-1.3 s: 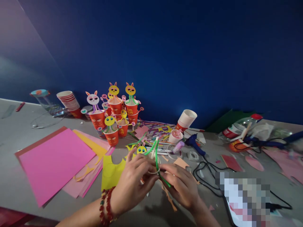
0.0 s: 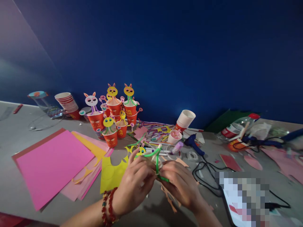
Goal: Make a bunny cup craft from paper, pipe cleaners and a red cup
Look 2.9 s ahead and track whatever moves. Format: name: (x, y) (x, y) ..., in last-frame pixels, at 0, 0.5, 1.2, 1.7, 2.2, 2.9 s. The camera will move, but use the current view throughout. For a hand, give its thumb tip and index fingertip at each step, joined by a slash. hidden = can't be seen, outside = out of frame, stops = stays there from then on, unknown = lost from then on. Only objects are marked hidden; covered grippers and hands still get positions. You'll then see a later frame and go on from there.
left hand: (153, 174)/(154, 180) (158, 178)/(158, 181) (152, 173)/(157, 179) (152, 173)/(156, 176) (152, 174)/(156, 177) (150, 178)/(155, 175)

